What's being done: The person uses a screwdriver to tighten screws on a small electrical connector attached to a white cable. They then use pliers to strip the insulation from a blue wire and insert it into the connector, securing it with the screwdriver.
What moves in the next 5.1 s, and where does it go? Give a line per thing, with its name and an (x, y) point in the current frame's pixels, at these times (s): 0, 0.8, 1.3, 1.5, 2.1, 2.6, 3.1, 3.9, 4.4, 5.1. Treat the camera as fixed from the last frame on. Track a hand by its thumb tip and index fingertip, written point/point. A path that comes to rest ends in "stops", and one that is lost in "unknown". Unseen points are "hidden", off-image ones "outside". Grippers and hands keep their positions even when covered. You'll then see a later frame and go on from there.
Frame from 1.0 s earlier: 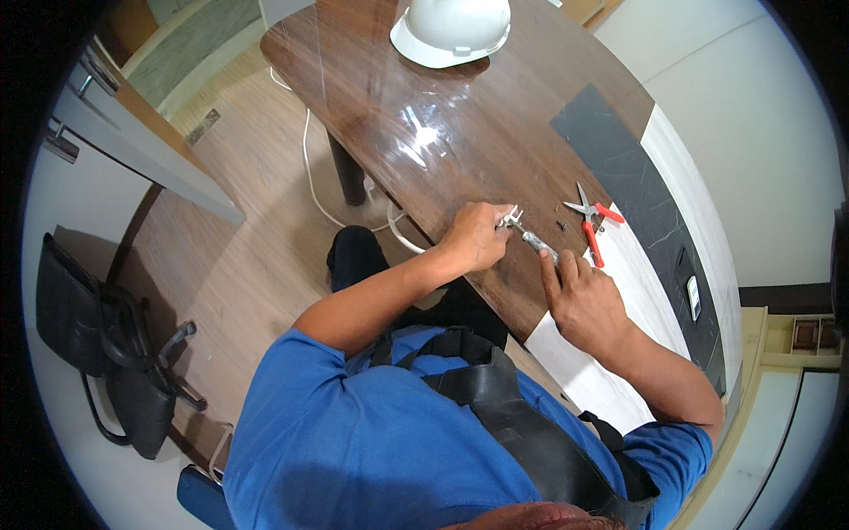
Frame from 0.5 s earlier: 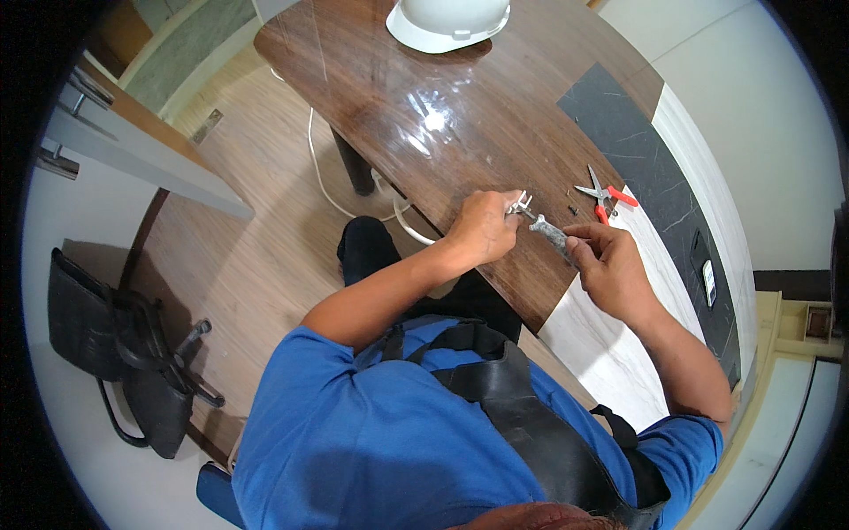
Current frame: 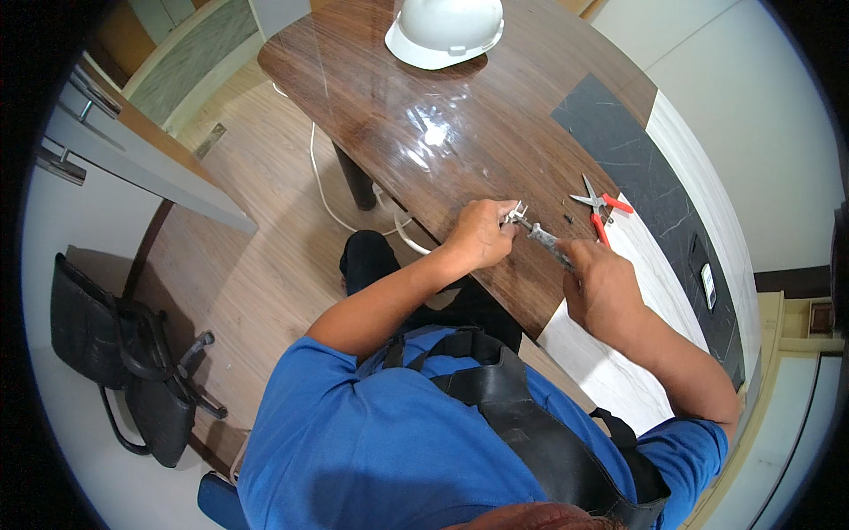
right hand: (574, 281)/(566, 243) (562, 249)/(558, 247) (569, 279)/(570, 240) (574, 284)/(559, 239) (556, 253)/(554, 246) (569, 268)/(571, 239) (561, 287)/(553, 241) (568, 276)/(565, 236) (559, 283)/(558, 244) (566, 281)/(561, 252)

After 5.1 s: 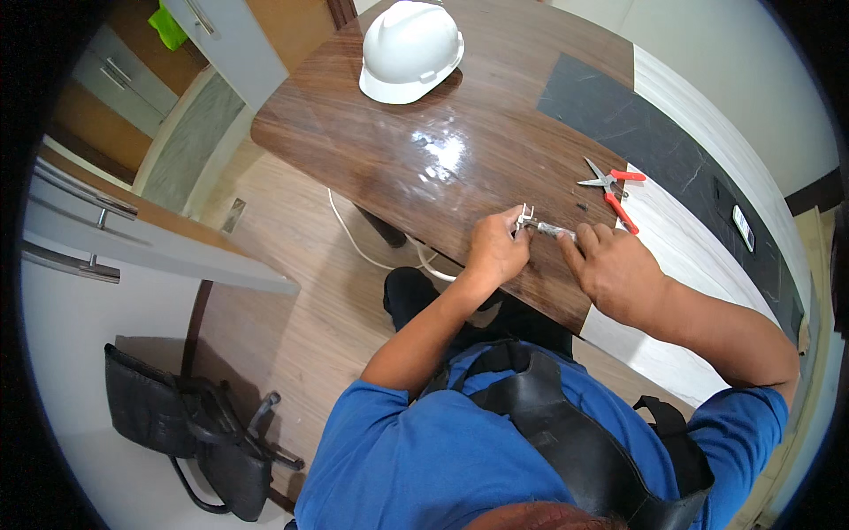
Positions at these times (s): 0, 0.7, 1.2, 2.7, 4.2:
clear-handled screwdriver: (553, 231) (559, 240) (552, 236) (575, 224) (556, 226)
left hand: (526, 229)/(529, 215) (528, 228)/(529, 214) (523, 229)/(524, 211) (518, 223)/(516, 200) (521, 227)/(522, 209)
right hand: (591, 271)/(579, 244) (577, 253)/(577, 241) (586, 273)/(571, 244) (595, 247)/(588, 220) (590, 262)/(573, 232)

